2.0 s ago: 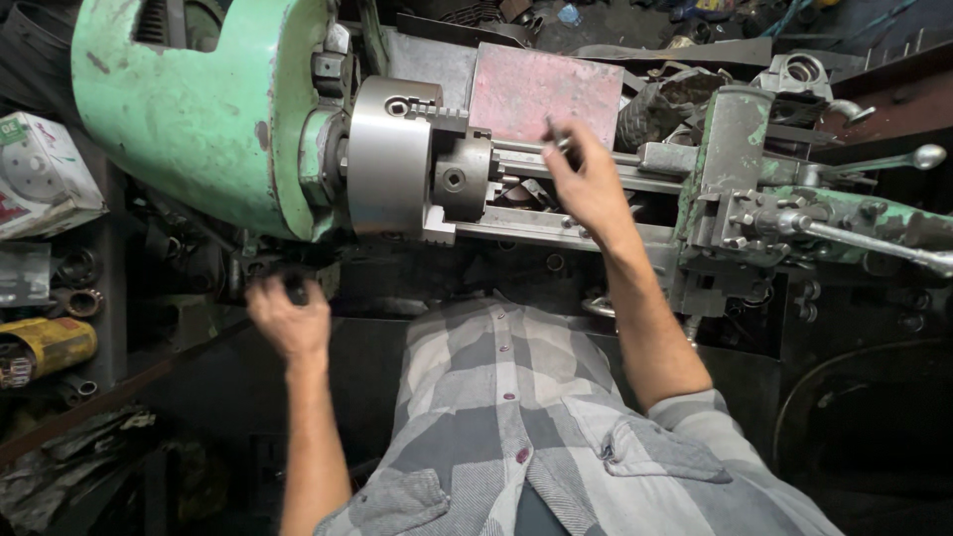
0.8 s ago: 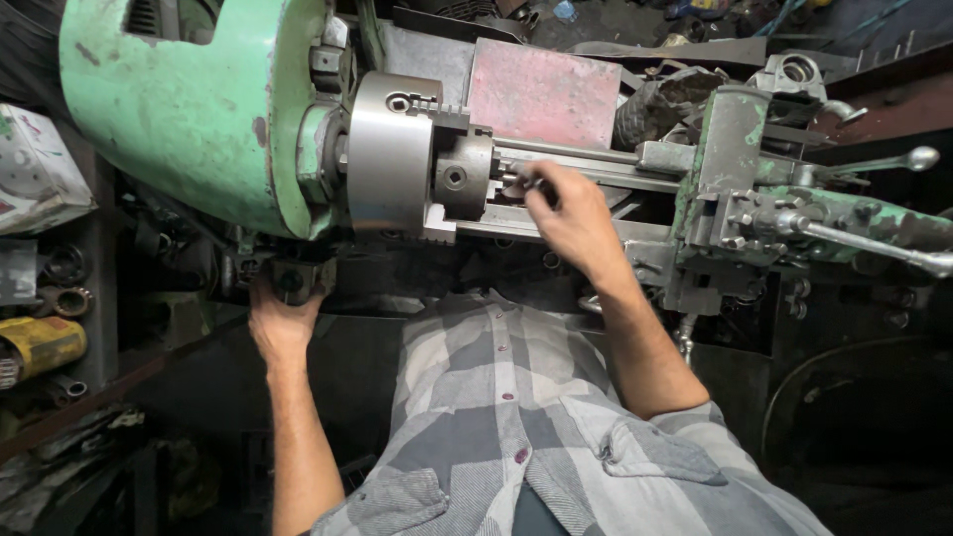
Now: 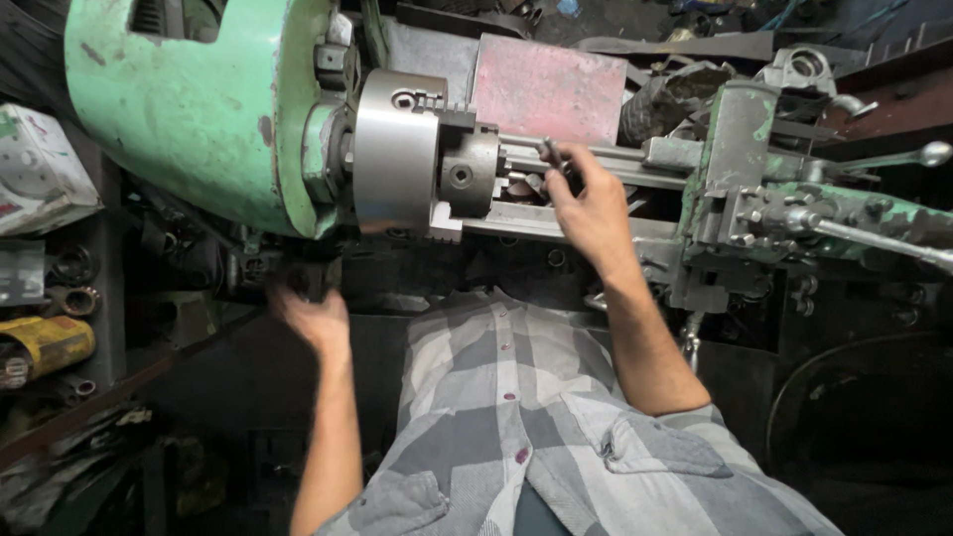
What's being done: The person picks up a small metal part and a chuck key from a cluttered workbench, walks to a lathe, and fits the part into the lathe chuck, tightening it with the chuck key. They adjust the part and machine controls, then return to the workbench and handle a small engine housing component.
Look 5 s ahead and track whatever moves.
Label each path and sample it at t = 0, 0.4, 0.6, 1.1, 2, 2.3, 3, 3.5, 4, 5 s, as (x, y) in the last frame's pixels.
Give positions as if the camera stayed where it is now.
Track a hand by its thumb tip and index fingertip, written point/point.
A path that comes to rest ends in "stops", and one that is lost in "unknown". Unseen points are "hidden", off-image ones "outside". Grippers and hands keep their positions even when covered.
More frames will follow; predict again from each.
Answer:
T-handle chuck key: (558, 159) (589, 159) (589, 168) (567, 179) (543, 172) (560, 160) (571, 165) (531, 185) (577, 248) (572, 255)
left hand: (319, 281)/(267, 269) (341, 255)/(324, 241) (367, 234)/(348, 217) (375, 231)/(353, 213) (319, 300)/(254, 278) (328, 293)/(272, 270) (330, 284)/(273, 266) (331, 287)/(274, 266) (334, 281)/(276, 264) (376, 187)/(349, 155)
right hand: (547, 176)/(548, 156) (578, 172)/(577, 155) (580, 183)/(580, 165) (559, 193)/(556, 177) (541, 192)/(543, 168) (545, 184)/(549, 164) (563, 182)/(567, 162) (536, 194)/(535, 171) (582, 202)/(585, 227) (571, 238)/(564, 248)

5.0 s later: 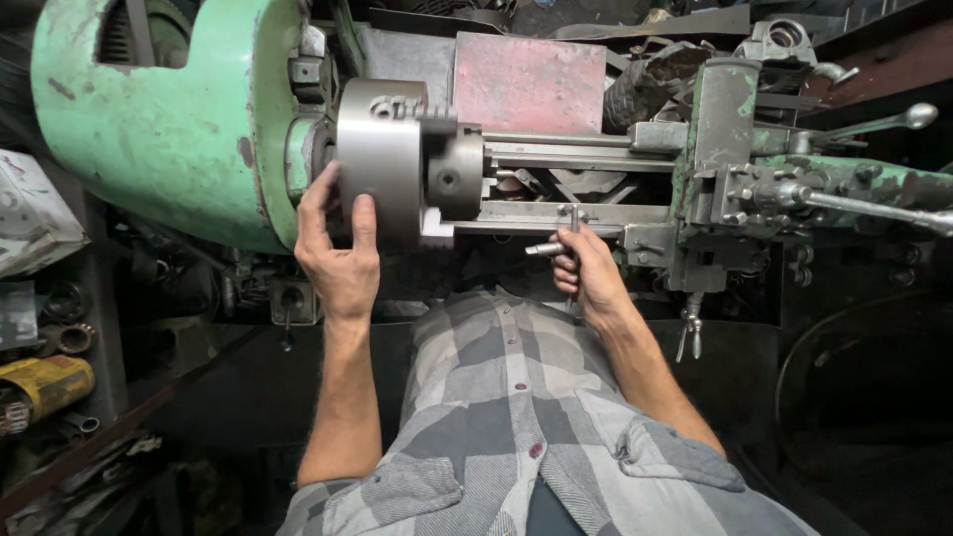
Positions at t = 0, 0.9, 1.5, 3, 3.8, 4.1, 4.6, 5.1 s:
T-handle chuck key: (566, 249) (521, 172) (515, 177) (568, 169) (543, 149) (556, 149) (577, 152) (575, 159)
left hand: (363, 199)/(332, 169) (370, 220)/(343, 201) (325, 318)/(263, 292) (383, 148)/(336, 101) (374, 246)/(351, 242) (337, 276)/(308, 277) (323, 304)/(258, 296) (328, 250)/(320, 242)
right hand: (564, 232)/(558, 242) (532, 185)/(527, 164) (531, 189)/(528, 170) (563, 184)/(562, 173) (540, 164)/(536, 148) (553, 166)/(555, 143) (572, 166)/(570, 147) (571, 170)/(569, 152)

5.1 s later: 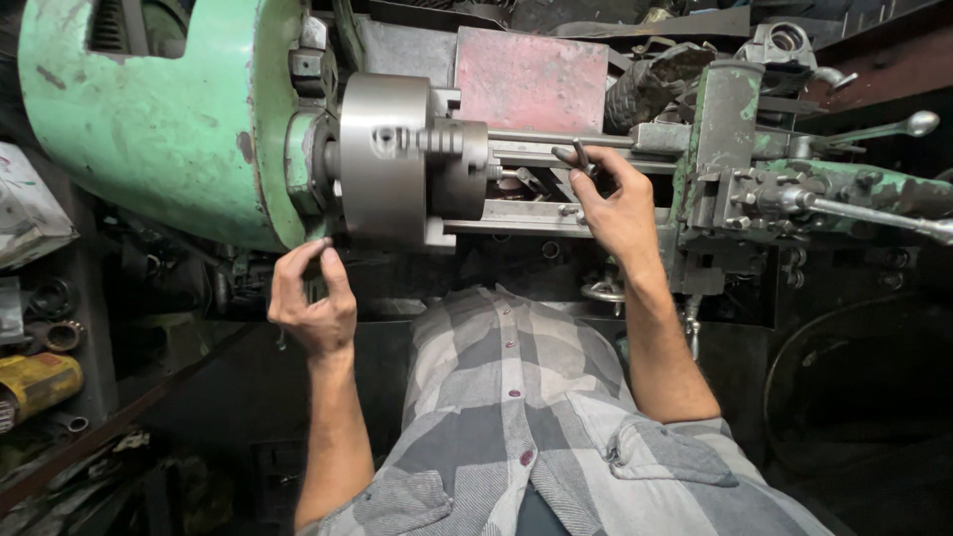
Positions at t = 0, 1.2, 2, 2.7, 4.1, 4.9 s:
T-handle chuck key: (578, 159) (567, 119) (570, 144) (562, 163) (562, 144) (582, 152)
left hand: (324, 248)/(316, 239) (319, 273)/(273, 271) (317, 290)/(259, 274) (358, 248)/(343, 230) (320, 296)/(263, 286) (350, 250)/(336, 243)
right hand: (572, 170)/(571, 152) (558, 134)/(559, 114) (564, 160)/(566, 142) (554, 177)/(553, 161) (555, 156)/(564, 134) (572, 169)/(577, 149)

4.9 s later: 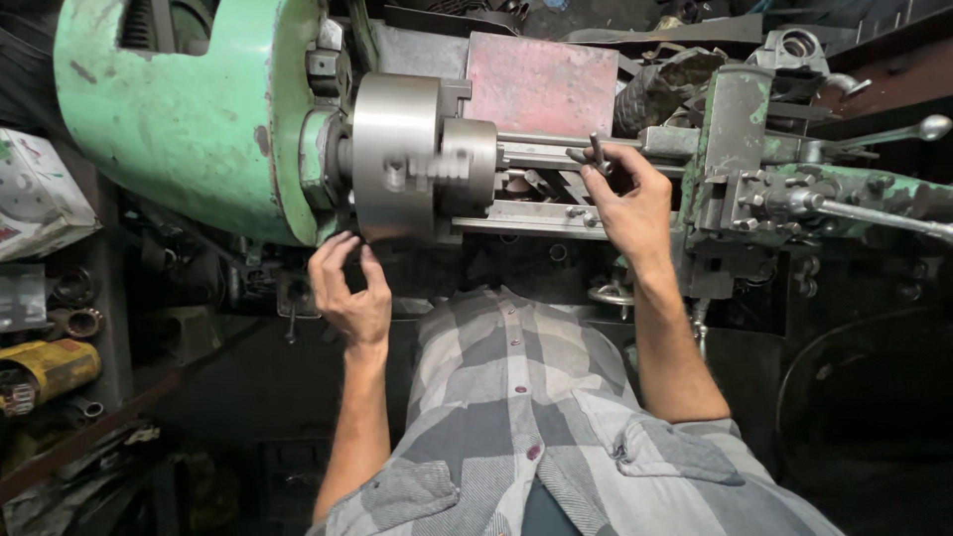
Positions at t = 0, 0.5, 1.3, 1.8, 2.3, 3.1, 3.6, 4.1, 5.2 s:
T-handle chuck key: (594, 155) (592, 159) (559, 166) (553, 139) (550, 156) (549, 160) (569, 160) (569, 160) (523, 168)
left hand: (363, 248)/(351, 240) (361, 212)/(340, 183) (387, 237)/(378, 246) (385, 249)/(364, 246) (326, 294)/(256, 277) (323, 294)/(262, 279) (338, 244)/(330, 243) (322, 225)/(320, 212) (317, 273)/(285, 261)
right hand: (584, 171)/(589, 151) (582, 173)/(587, 153) (551, 180)/(553, 161) (543, 155)/(548, 135) (543, 168)/(549, 145) (546, 172)/(554, 149) (563, 175)/(569, 155) (563, 176)/(570, 154) (527, 175)/(532, 150)

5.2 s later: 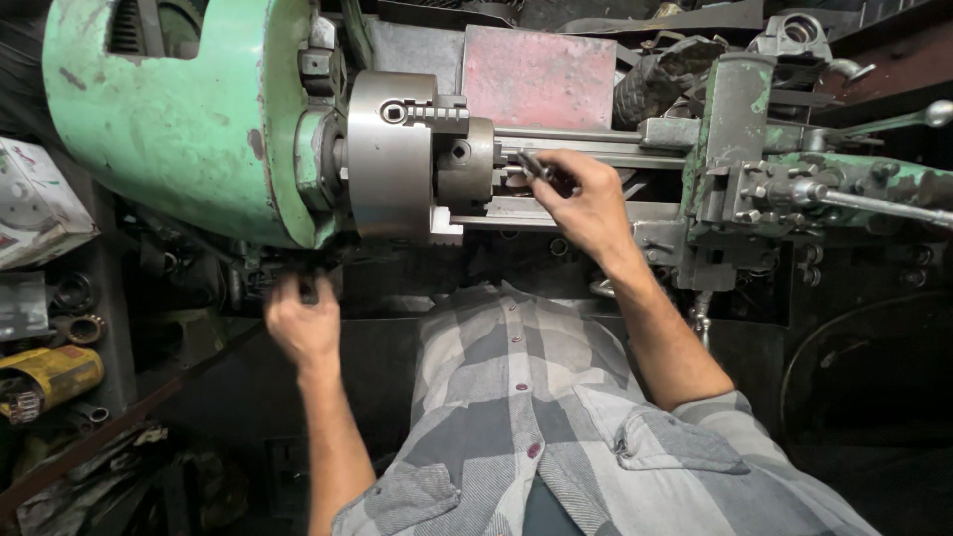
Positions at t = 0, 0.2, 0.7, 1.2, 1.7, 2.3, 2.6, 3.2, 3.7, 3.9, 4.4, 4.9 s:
T-handle chuck key: (535, 167) (558, 150) (570, 154) (583, 155) (560, 164) (479, 86) (458, 127) (445, 247) (435, 246) (446, 251) (464, 285) (468, 305)
left hand: (328, 276)/(296, 265) (335, 296)/(264, 274) (333, 294)/(276, 281) (347, 249)/(337, 243) (359, 242)/(354, 229) (405, 132)/(360, 119) (401, 160)/(360, 152) (458, 246)/(458, 232) (455, 246)/(466, 233) (455, 249)/(465, 233) (468, 285)/(472, 267) (448, 310)/(445, 296)
right hand: (539, 174)/(543, 148) (552, 163)/(561, 139) (564, 166)/(571, 144) (575, 172)/(580, 151) (557, 182)/(562, 160) (492, 77)/(481, 73) (484, 113)/(449, 99) (503, 228)/(440, 170) (469, 132)/(507, 64) (518, 131)/(508, 65) (550, 186)/(549, 169) (521, 295)/(527, 277)

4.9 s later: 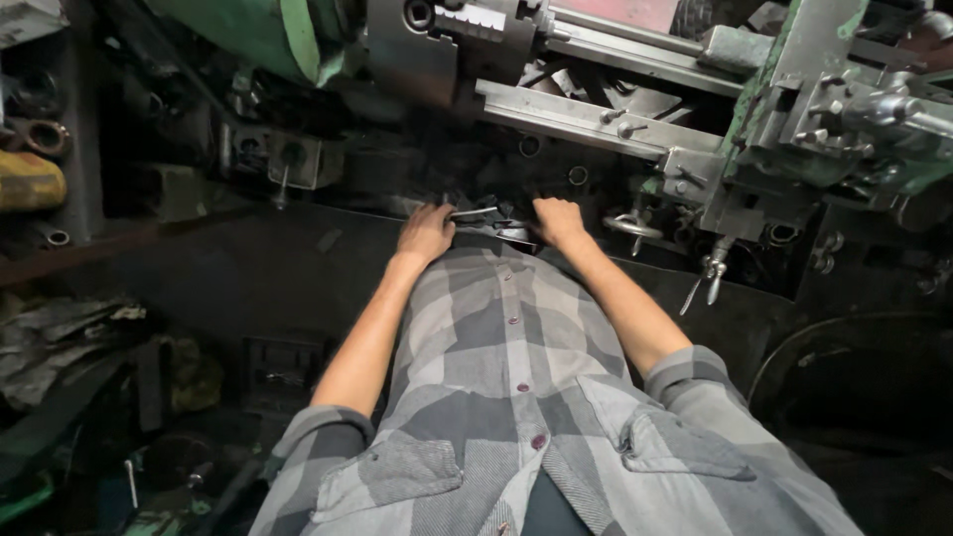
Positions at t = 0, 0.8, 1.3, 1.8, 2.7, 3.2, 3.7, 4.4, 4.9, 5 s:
flat gray metal strip: hidden hidden hidden hidden (435, 186) (460, 216) (417, 215) hidden hidden hidden
left hand: (452, 224)/(451, 209) (431, 191)/(425, 187) (451, 219)/(452, 202) (412, 168)/(401, 159) (417, 179)/(417, 173) (424, 257)/(427, 261) (380, 205)/(371, 194) (414, 224)/(406, 212) (385, 222)/(381, 213) (389, 218)/(384, 207)
right hand: (529, 225)/(540, 207) (541, 217)/(554, 205) (510, 222)/(504, 176) (517, 223)/(514, 191) (484, 204)/(466, 183) (475, 203)/(472, 198) (461, 210)/(455, 196) (466, 164)/(472, 143) (460, 150)/(454, 125) (465, 161)/(458, 138)

